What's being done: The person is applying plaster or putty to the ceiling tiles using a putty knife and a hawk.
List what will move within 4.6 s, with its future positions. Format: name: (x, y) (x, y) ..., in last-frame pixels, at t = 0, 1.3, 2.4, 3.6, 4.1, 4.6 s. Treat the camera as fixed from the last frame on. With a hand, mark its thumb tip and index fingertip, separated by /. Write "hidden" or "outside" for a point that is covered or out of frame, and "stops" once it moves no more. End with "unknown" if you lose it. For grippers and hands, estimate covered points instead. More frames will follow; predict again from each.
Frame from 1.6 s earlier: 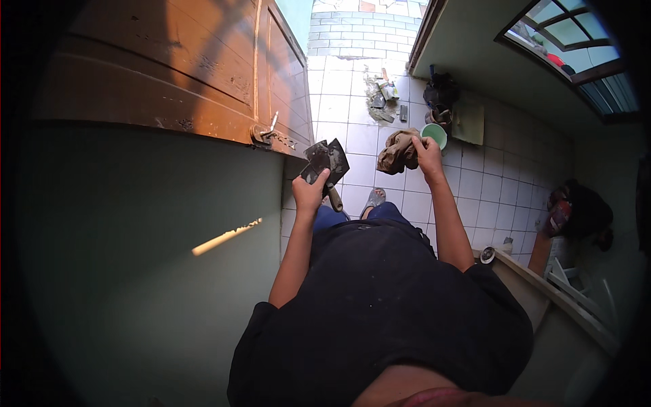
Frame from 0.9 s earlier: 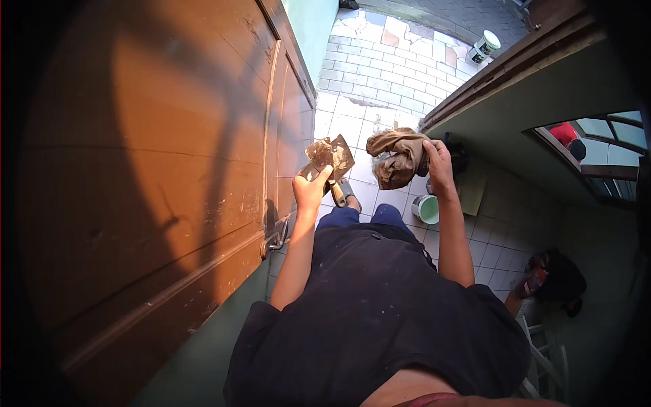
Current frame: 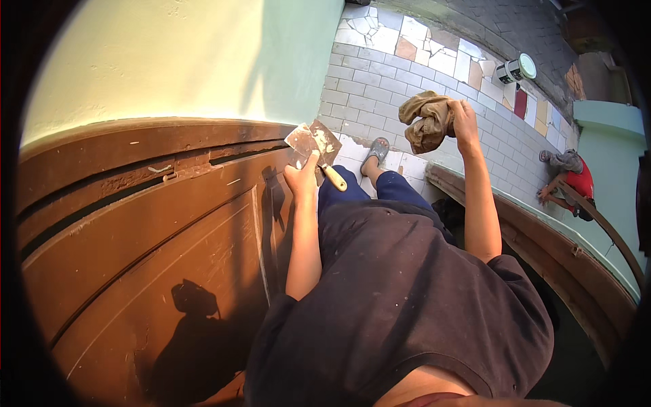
putty knife with wooden handle: (318, 161) (328, 78) (387, 125) (369, 104) (368, 122) (328, 94)
dark square putty plate: (321, 142) (318, 72) (368, 127) (353, 107) (352, 126) (314, 91)
brown rag: (425, 121) (354, 62) (345, 15) stops
left hand: (316, 151)/(313, 150) (324, 76)/(320, 81) (376, 128)/(376, 133) (360, 107)/(359, 115) (360, 127)/(358, 133) (324, 94)/(320, 102)
right hand: (452, 101)/(447, 106) (352, 33)/(355, 36) (274, 23)/(260, 24) (311, 47)/(293, 55) outside (385, 4)/(380, 2)

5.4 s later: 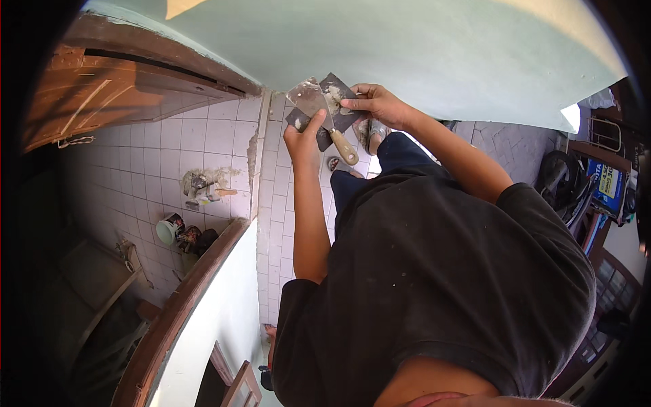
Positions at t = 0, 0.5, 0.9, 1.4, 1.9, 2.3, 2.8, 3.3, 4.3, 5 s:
putty knife with wooden handle: (323, 121) (293, 181) (317, 168) (292, 194) (291, 226) (298, 230) (300, 205) (302, 179) (299, 118) (295, 114)
dark square putty plate: (331, 105) (297, 168) (330, 155) (302, 180) (288, 211) (294, 219) (301, 207) (281, 194) (281, 165) (280, 160)
left hand: (321, 109)/(313, 103) (287, 174)/(280, 164) (317, 160)/(309, 148) (290, 187)/(283, 176) (282, 221)/(273, 214) (289, 225)/(279, 221) (285, 204)/(287, 201) (271, 186)/(270, 191) (273, 164)/(278, 168) (273, 159)/(278, 164)
right hand: (344, 97)/(340, 99) (300, 166)/(300, 163) (343, 155)/(337, 157) (312, 183)/(308, 184) (307, 231)/(306, 188) (326, 241)/(314, 188) (318, 223)/(308, 200) (309, 193)/(309, 183) (300, 127)/(302, 125) (297, 122)/(300, 122)

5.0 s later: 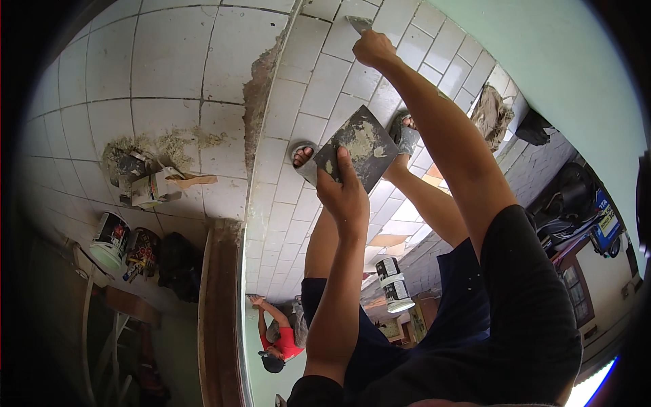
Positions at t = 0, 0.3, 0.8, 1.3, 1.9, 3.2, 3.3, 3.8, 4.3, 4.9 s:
putty knife with wooden handle: (361, 27) (361, 12) (358, 35) (343, 36) (327, 36) (309, 80) (314, 83) (336, 14) (341, 25) (362, 23)
dark square putty plate: (358, 151) (353, 155) (352, 157) (349, 152) (341, 152) (298, 170) (301, 166) (309, 168) (323, 158) (325, 157)
left hand: (344, 150)/(345, 155) (337, 154)/(339, 157) (336, 158)/(339, 159) (335, 156)/(336, 156) (326, 159)/(326, 158) (282, 191)/(282, 182) (284, 185)/(284, 177) (293, 185)/(291, 175) (308, 175)/(307, 168) (309, 172)/(311, 166)
right hand: (364, 44)/(365, 45) (361, 35)/(360, 36) (359, 48)/(363, 45) (351, 56)/(351, 47) (326, 52)/(328, 50) (315, 100)/(314, 81) (321, 100)/(321, 82) (344, 34)/(346, 29) (350, 39)/(345, 29) (367, 36)/(368, 28)

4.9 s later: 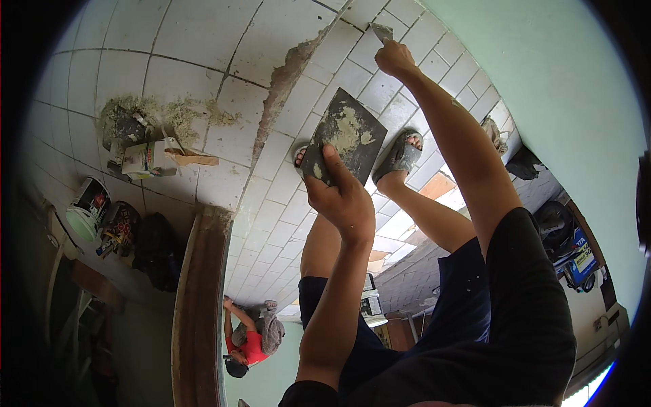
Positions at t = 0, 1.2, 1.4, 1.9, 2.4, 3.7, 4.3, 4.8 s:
putty knife with wooden handle: (384, 36) (402, 1) (403, 1) outside (407, 25) (451, 37) (408, 81) (414, 66)
dark square putty plate: (345, 138) (348, 128) (348, 126) (349, 129) (346, 139) (383, 131) (375, 144) (368, 153)
left hand: (329, 148)/(328, 146) (335, 141)/(329, 138) (337, 140)/(331, 137) (334, 141)/(328, 138) (332, 148)/(330, 147) (373, 140)/(363, 138) (366, 151)/(356, 149) (354, 162)/(345, 159)
right hand: (386, 47)/(387, 41) (399, 12)/(403, 16) (403, 12)/(407, 14) (375, 11)/(379, 9) (403, 40)/(405, 44) (444, 50)/(443, 56) (408, 96)/(410, 85) (409, 87)/(409, 82)

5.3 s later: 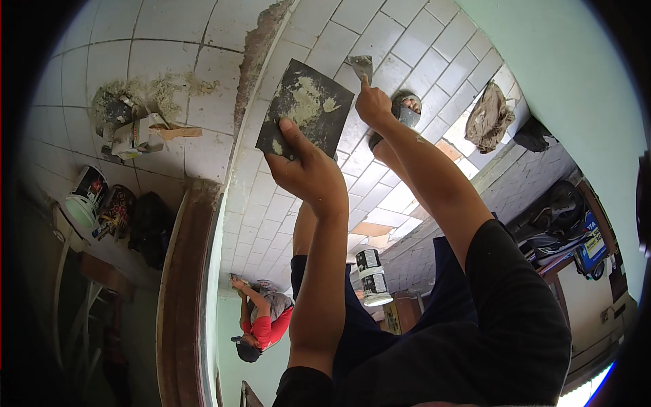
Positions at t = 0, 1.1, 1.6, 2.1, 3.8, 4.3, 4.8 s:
putty knife with wooden handle: (362, 71) (458, 336) outside outside (523, 380) (525, 386) (535, 380)
dark square putty plate: (305, 112) (384, 343) outside outside (510, 391) (523, 396) (514, 397)
left hand: (282, 125)/(279, 123) (339, 375)/(347, 324) outside outside outside/(501, 393) outside/(526, 396) outside/(523, 391)
right hand: (366, 99)/(367, 80) (493, 331)/(495, 334) (531, 389)/outside (500, 403)/(502, 395) (529, 374)/(525, 366) (530, 367)/(526, 386) (534, 369)/(535, 377)

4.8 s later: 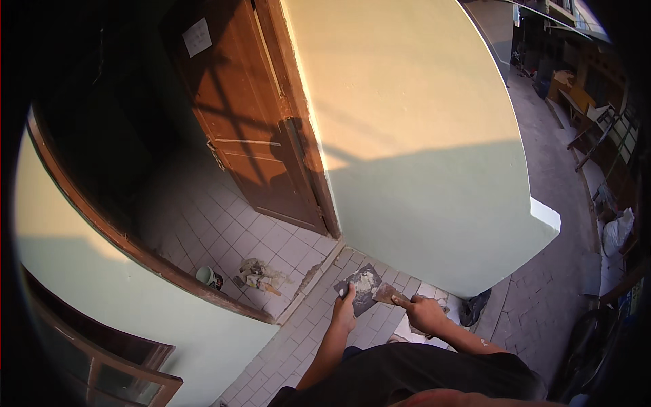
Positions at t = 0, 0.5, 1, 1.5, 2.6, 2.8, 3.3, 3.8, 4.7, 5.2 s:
putty knife with wooden handle: (393, 297) (381, 304) (393, 289) (377, 304) (370, 287) (364, 301) (365, 311) (375, 284) (358, 306) (351, 317)
dark square putty plate: (359, 289) (356, 292) (347, 299) (352, 294) (337, 298) (339, 298) (338, 300) (337, 299) (323, 306) (321, 317)
left hand: (353, 284)/(361, 283) (343, 289)/(352, 289) (334, 297)/(340, 299) (337, 291)/(344, 295) (324, 296)/(332, 299) (326, 296)/(335, 299) (324, 297)/(334, 303) (322, 299)/(332, 307) (311, 305)/(322, 309) (309, 317)/(319, 317)
right hand: (410, 311)/(396, 299) (397, 316)/(386, 305) (406, 303)/(394, 292) (393, 314)/(383, 304) (382, 297)/(375, 288) (381, 313)/(372, 304) (384, 320)/(370, 312) (391, 295)/(382, 286) (371, 314)/(364, 308) (367, 322)/(359, 318)

